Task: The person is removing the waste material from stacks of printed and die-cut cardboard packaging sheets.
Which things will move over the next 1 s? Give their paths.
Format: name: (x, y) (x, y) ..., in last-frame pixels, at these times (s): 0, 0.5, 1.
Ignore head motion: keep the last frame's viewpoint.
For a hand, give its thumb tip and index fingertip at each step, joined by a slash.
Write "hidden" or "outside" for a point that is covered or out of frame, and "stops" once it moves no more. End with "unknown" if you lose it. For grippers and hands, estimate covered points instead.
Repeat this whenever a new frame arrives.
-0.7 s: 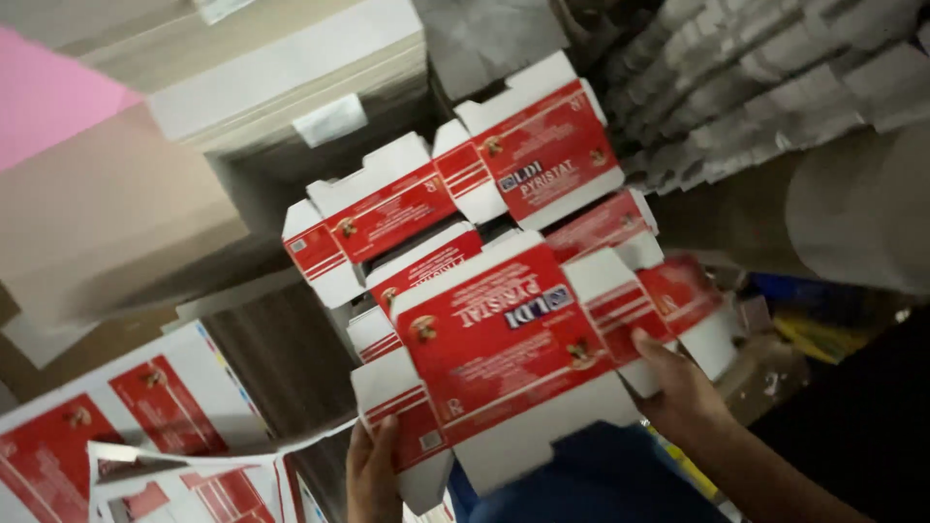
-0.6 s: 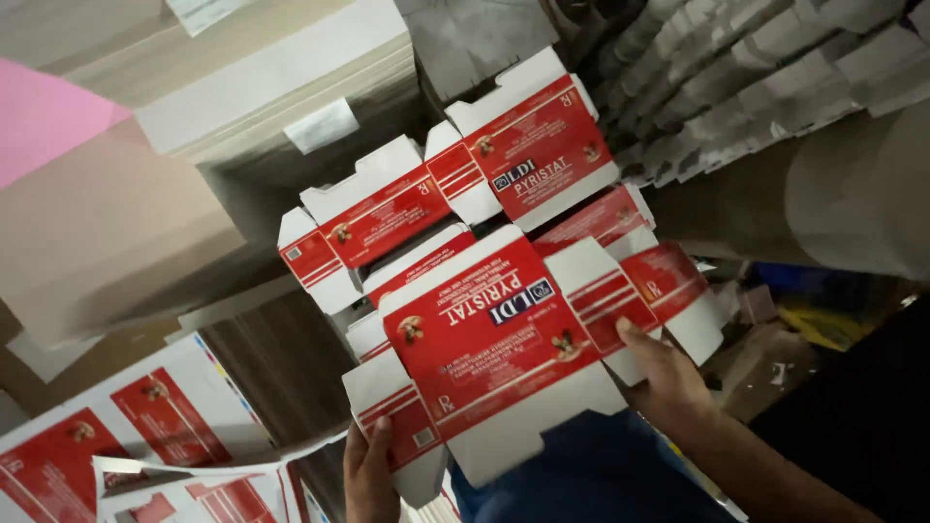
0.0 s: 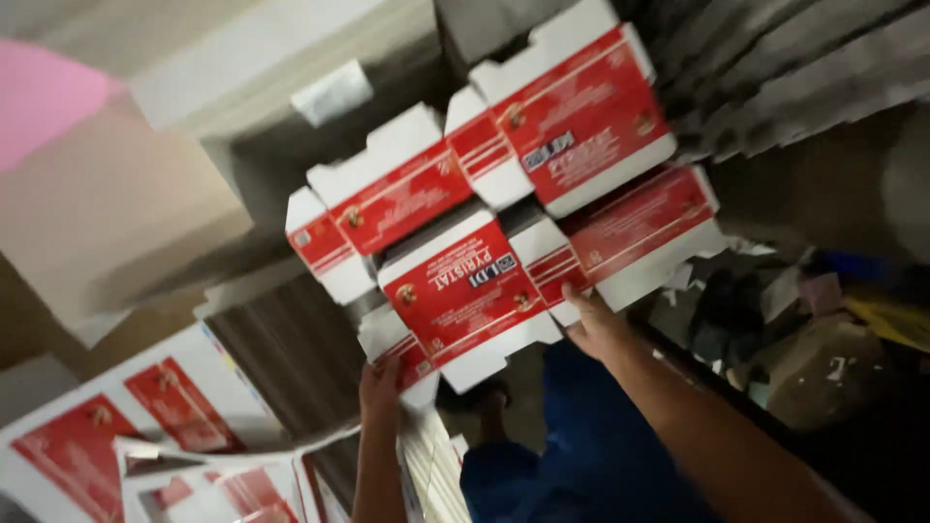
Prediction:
stack of red and white die-cut carton blanks: (526, 282) (531, 278) (578, 284)
left hand: (391, 361)/(396, 353) (395, 329)/(398, 330) (433, 516)/(427, 512)
right hand: (570, 286)/(563, 275) (574, 319)/(580, 322) (464, 415)/(464, 403)

